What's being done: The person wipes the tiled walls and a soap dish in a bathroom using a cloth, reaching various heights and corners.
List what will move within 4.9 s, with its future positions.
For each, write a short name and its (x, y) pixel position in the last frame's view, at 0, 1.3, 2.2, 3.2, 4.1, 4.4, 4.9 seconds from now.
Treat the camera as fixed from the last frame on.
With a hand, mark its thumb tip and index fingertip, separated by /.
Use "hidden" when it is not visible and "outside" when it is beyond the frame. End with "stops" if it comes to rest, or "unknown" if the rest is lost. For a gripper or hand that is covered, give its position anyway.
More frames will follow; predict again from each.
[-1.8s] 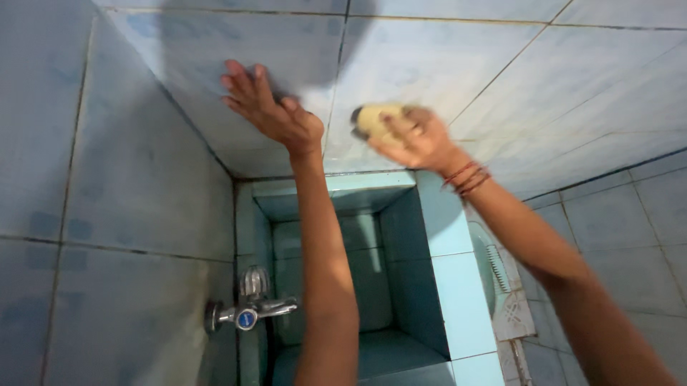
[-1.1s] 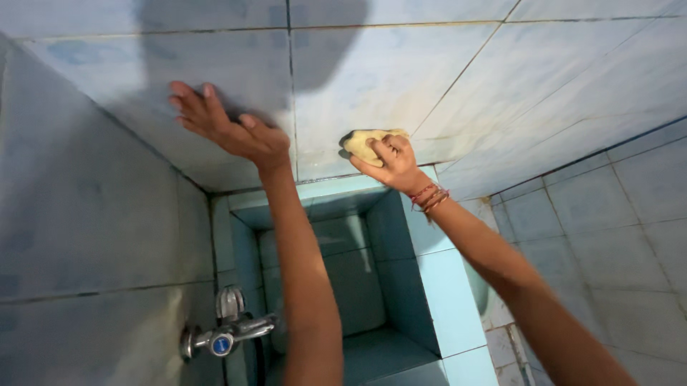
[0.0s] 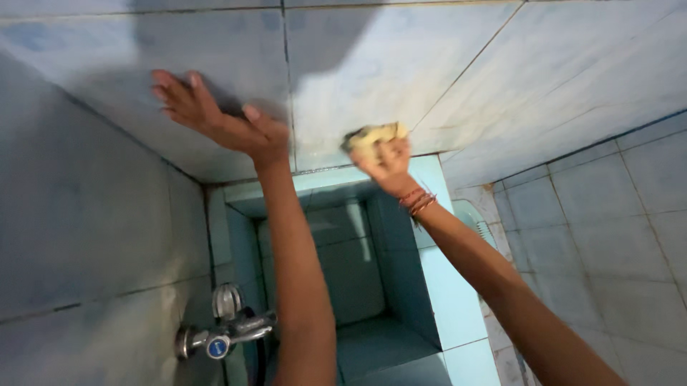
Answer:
yellow cloth: (375, 139) (339, 146) (317, 152) (378, 139) (364, 60) outside outside
left hand: (243, 109)/(192, 82) (243, 110)/(191, 79) (242, 109)/(191, 72) (229, 100)/(175, 70) (303, 88)/(263, 66) (303, 85)/(267, 61) (297, 76)/(260, 52)
right hand: (366, 150)/(360, 152) (333, 162)/(330, 158) (317, 165)/(309, 167) (377, 147)/(369, 148) (365, 74)/(350, 73) outside outside

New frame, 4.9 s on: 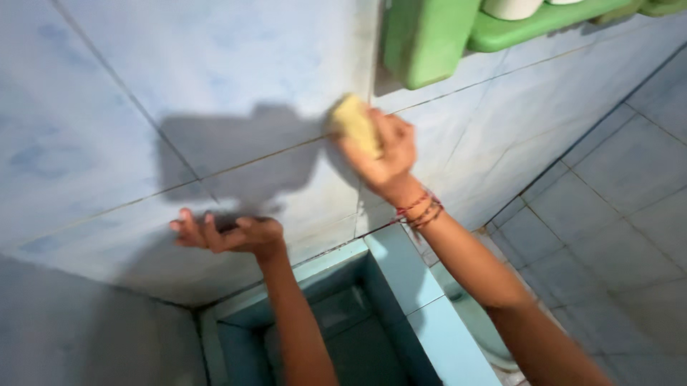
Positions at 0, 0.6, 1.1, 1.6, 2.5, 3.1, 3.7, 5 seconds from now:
yellow cloth: (355, 124) (426, 118) (502, 99) (379, 164) (412, 166) (431, 190) (423, 215) (395, 209)
left hand: (240, 220)/(207, 214) (350, 179)/(340, 159) (343, 183)/(332, 162) (340, 188)/(330, 165) (345, 185)/(332, 165) (342, 180)/(328, 168) (325, 176)/(315, 168) (316, 177)/(309, 169)
right hand: (344, 138)/(344, 134) (403, 129)/(419, 107) (475, 111)/(497, 92) (374, 171)/(388, 155) (395, 178)/(405, 169) (416, 193)/(438, 184) (413, 214)/(428, 210) (384, 215)/(402, 206)

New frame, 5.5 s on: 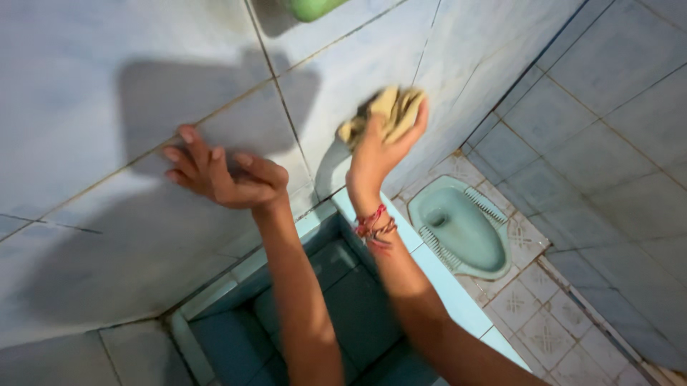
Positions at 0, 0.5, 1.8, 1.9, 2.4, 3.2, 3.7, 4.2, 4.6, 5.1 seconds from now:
yellow cloth: (386, 115) (324, 100) (434, 26) (408, 44) (210, 68) (262, 166) (316, 101) (371, 113) (393, 51) (386, 119)
left hand: (237, 155)/(219, 147) (253, 148)/(236, 137) (257, 167)/(235, 146) (260, 169)/(238, 147) (182, 218)/(139, 208) (137, 205)/(90, 193) (237, 191)/(195, 169) (301, 155)/(276, 121) (289, 156)/(255, 124) (305, 154)/(275, 127)
right hand: (375, 111)/(421, 96) (312, 102)/(310, 94) (413, 37)/(445, 1) (390, 66)/(420, 33) (195, 80)/(185, 48) (266, 177)/(259, 186) (302, 111)/(304, 103) (361, 111)/(394, 98) (379, 66)/(408, 33) (383, 117)/(410, 104)

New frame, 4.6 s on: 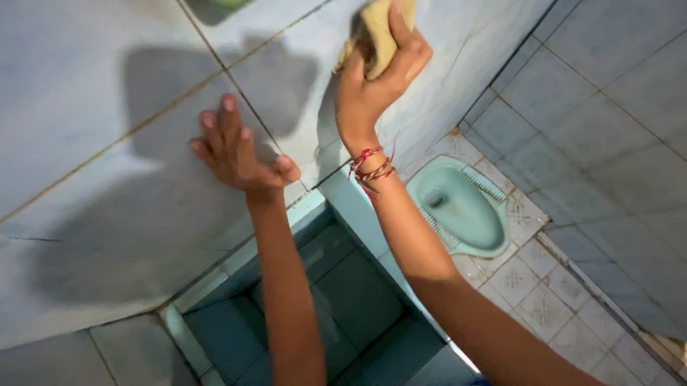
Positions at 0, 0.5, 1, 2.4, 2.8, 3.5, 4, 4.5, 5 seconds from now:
yellow cloth: (379, 34) (377, 105) (369, 104) (390, 111) (346, 73) (375, 78) (378, 180) (425, 260) (471, 344)
left hand: (279, 151)/(241, 120) (295, 147)/(261, 122) (279, 139)/(256, 120) (284, 135)/(255, 120) (277, 133)/(255, 120) (285, 123)/(270, 112) (274, 121)/(246, 86) (366, 248)/(387, 235) (435, 340)/(449, 338)
right hand: (365, 51)/(392, 14) (374, 104)/(401, 88) (354, 117)/(381, 96) (382, 116)/(407, 101) (338, 91)/(369, 59) (358, 101)/(381, 68) (378, 184)/(388, 159) (450, 260)/(435, 227) (488, 339)/(474, 319)

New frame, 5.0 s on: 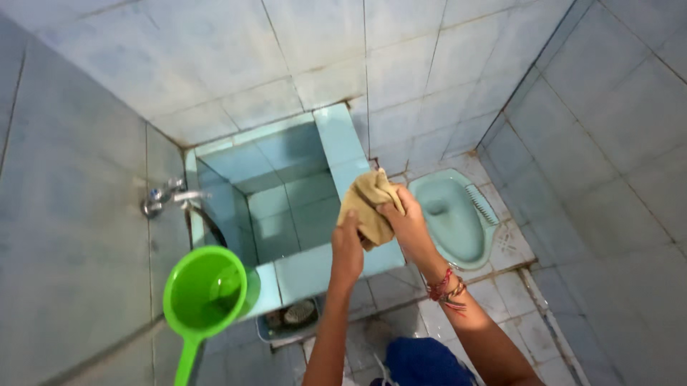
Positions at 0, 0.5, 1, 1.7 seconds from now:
yellow cloth: (370, 207) (420, 284) (489, 261) (554, 180)
left hand: (352, 212)/(368, 222) (376, 286)/(386, 277) (436, 261)/(442, 254) (531, 181)/(535, 177)
right hand: (383, 203)/(379, 191) (449, 269)/(446, 268) (521, 247)/(515, 236) (574, 177)/(561, 156)

